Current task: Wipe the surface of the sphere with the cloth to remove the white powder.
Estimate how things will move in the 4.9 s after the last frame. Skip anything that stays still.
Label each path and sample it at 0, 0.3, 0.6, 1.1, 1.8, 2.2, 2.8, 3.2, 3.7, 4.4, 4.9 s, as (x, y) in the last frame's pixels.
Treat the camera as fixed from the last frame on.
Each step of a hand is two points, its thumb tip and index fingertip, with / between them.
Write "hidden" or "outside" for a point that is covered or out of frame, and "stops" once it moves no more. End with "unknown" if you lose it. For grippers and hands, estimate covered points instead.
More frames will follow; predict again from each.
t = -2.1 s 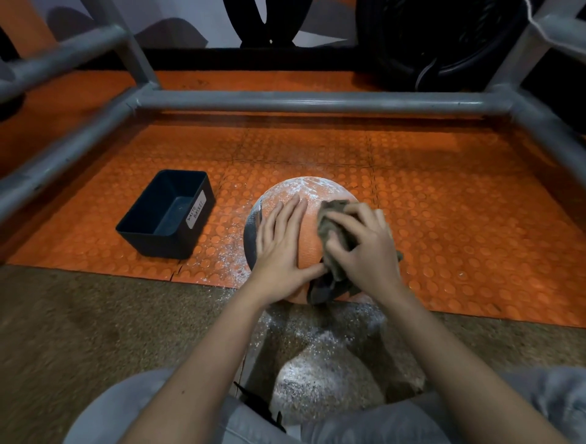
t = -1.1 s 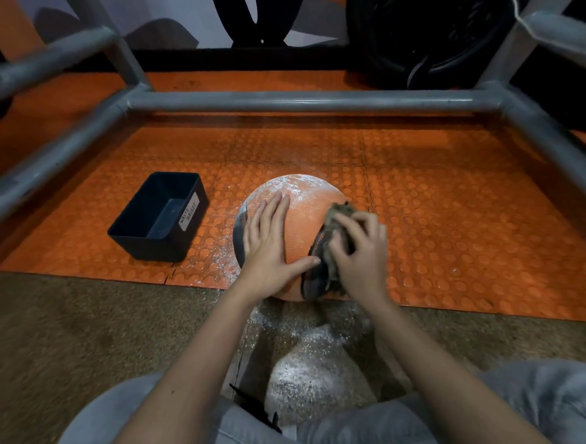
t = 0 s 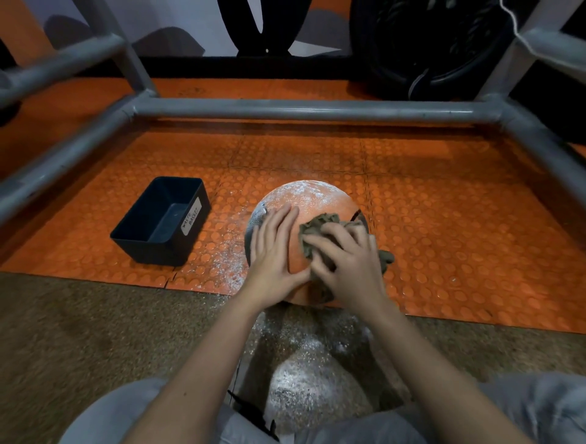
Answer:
orange and black medicine ball: (307, 243) (316, 243) (315, 247) (310, 248) (313, 251) (314, 251) (318, 251) (316, 249) (316, 250) (309, 259) (316, 264)
olive green cloth: (325, 243) (364, 249) (372, 251) (340, 247) (360, 250) (343, 241) (381, 253) (354, 241) (362, 241) (350, 237) (364, 242)
left hand: (322, 262)/(302, 207) (345, 274)/(320, 210) (340, 280)/(319, 219) (298, 231)/(287, 209) (333, 267)/(305, 201) (335, 268)/(308, 204) (341, 266)/(310, 201) (340, 265)/(309, 202) (342, 265)/(307, 202) (299, 230)/(297, 205) (309, 242)/(303, 212)
right hand: (313, 249)/(305, 237) (359, 213)/(354, 204) (363, 206)/(362, 198) (331, 232)/(326, 219) (352, 213)/(349, 204) (335, 226)/(328, 215) (380, 212)/(375, 203) (350, 213)/(344, 205) (360, 211)/(354, 203) (321, 217)/(315, 212) (340, 216)/(334, 210)

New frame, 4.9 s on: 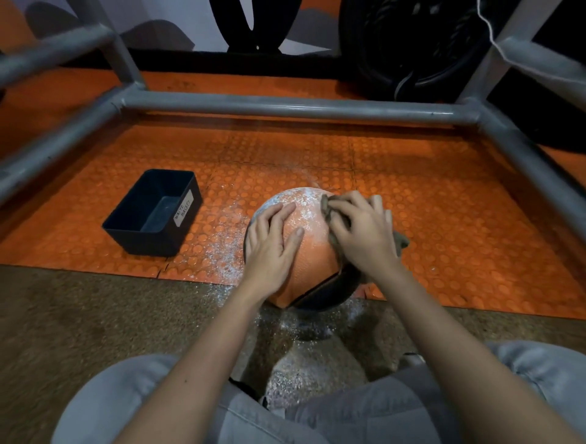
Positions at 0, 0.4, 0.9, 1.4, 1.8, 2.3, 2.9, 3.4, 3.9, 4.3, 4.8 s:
olive green cloth: (351, 229) (359, 246) (328, 238) (335, 226) (331, 231) (335, 229) (350, 234) (338, 239) (330, 244) (291, 241) (286, 224)
left hand: (300, 228)/(294, 201) (305, 227)/(295, 197) (322, 263)/(301, 202) (326, 266)/(298, 202) (325, 269)/(298, 207) (323, 267)/(296, 202) (316, 271)/(288, 204) (316, 246)/(299, 201) (310, 232)/(300, 230) (259, 212)/(255, 210) (307, 244)/(304, 213)
right hand: (329, 205)/(323, 200) (356, 213)/(350, 204) (311, 237)/(305, 230) (320, 210)/(315, 206) (316, 218)/(312, 216) (323, 209)/(317, 206) (345, 202)/(341, 198) (333, 208)/(329, 197) (348, 216)/(330, 199) (335, 220)/(322, 208) (331, 217)/(321, 202)

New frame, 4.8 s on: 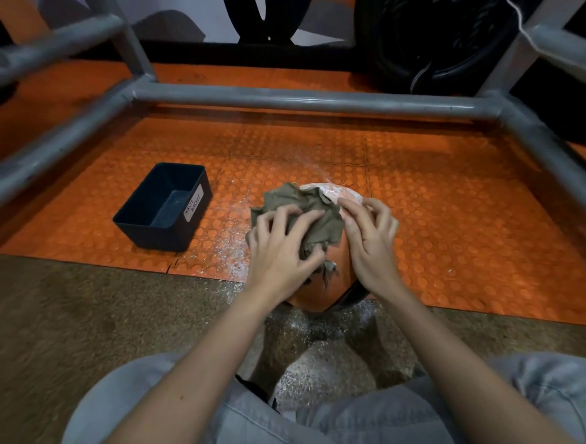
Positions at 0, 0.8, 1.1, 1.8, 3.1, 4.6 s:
olive green cloth: (300, 222) (278, 248) (299, 244) (303, 247) (278, 246) (277, 245)
left hand: (322, 245)/(319, 211) (275, 224)/(276, 203) (302, 229)/(306, 208) (305, 228)/(312, 209) (279, 219)/(285, 204) (278, 216)/(278, 199)
right hand: (348, 217)/(336, 200) (346, 218)/(342, 192) (344, 216)/(341, 192) (343, 217)/(339, 192) (335, 218)/(335, 191) (333, 220)/(329, 192)

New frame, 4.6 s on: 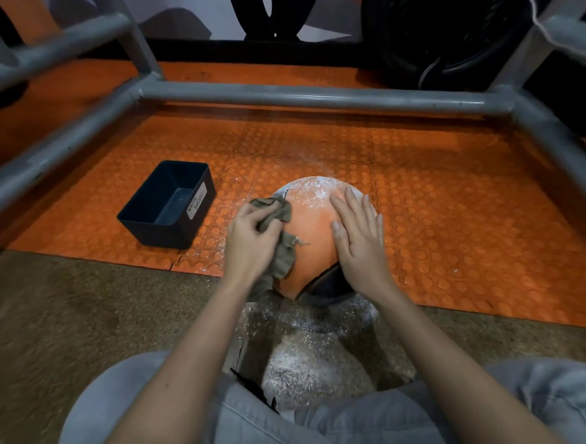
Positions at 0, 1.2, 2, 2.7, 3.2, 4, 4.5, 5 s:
orange and black medicine ball: (320, 241) (318, 257) (318, 261) (320, 261) (320, 260) (320, 261) (321, 258) (330, 258)
olive green cloth: (277, 244) (273, 245) (294, 266) (286, 261) (297, 274) (272, 260) (277, 249) (293, 248)
left hand: (278, 214)/(278, 197) (277, 210)/(287, 201) (305, 235)/(316, 227) (293, 228)/(305, 216) (309, 248)/(318, 236) (277, 222)/(288, 209) (286, 211)/(294, 200) (305, 208)/(316, 195)
right hand: (333, 218)/(330, 190) (315, 269)/(314, 192) (309, 273)/(314, 194) (315, 269)/(320, 194) (313, 269)/(320, 195) (312, 266)/(324, 195) (317, 286)/(322, 198) (325, 281)/(326, 194)

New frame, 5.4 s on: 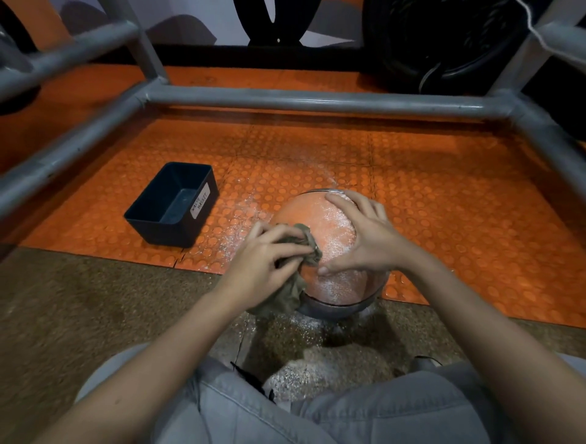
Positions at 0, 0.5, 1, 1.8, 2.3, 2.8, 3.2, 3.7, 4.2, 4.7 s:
orange and black medicine ball: (327, 254) (329, 254) (324, 256) (324, 256) (318, 258) (322, 266) (323, 265) (323, 266) (321, 263) (326, 268)
olive green cloth: (289, 275) (298, 248) (291, 221) (306, 260) (275, 228) (305, 254) (304, 256) (310, 260) (303, 258) (293, 245)
left hand: (302, 261)/(313, 245) (312, 219)/(322, 207) (311, 190)/(324, 184) (326, 232)/(336, 227) (289, 194)/(298, 186) (314, 251)/(326, 244) (314, 242)/(328, 234) (317, 248)/(332, 241) (312, 243)/(323, 235) (299, 212)/(311, 204)
right hand: (317, 272)/(323, 192) (321, 274)/(329, 191) (315, 282)/(330, 190) (314, 278)/(336, 187) (331, 278)/(328, 192) (326, 287)/(323, 199) (321, 283)/(325, 197) (318, 279)/(340, 197) (310, 269)/(340, 196) (320, 291)/(332, 199)

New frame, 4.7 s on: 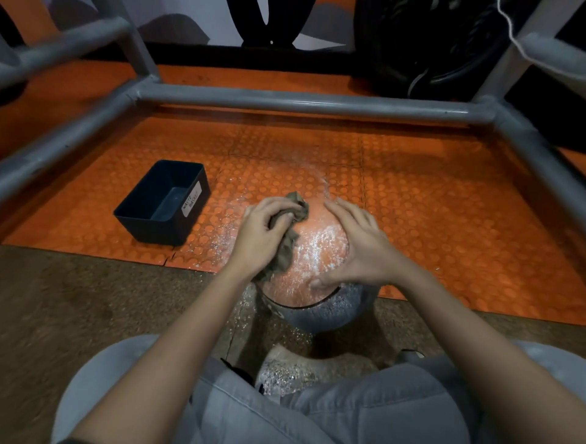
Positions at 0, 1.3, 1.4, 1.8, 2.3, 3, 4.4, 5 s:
orange and black medicine ball: (316, 264) (323, 255) (326, 254) (326, 248) (319, 253) (315, 261) (334, 263) (320, 266)
olive green cloth: (284, 241) (269, 251) (268, 254) (268, 243) (263, 243) (264, 247) (277, 271) (292, 246)
left hand: (290, 209)/(303, 202) (273, 216)/(282, 204) (269, 221)/(277, 209) (271, 211)/(278, 201) (269, 207)/(277, 199) (268, 212)/(276, 203) (265, 237)/(280, 230) (287, 217)/(295, 207)
right hand: (310, 285)/(323, 197) (319, 257)/(341, 188) (325, 254)/(343, 188) (324, 244)/(343, 187) (313, 259)/(332, 191) (321, 284)/(319, 202) (349, 203)/(354, 199) (358, 203)/(354, 201)

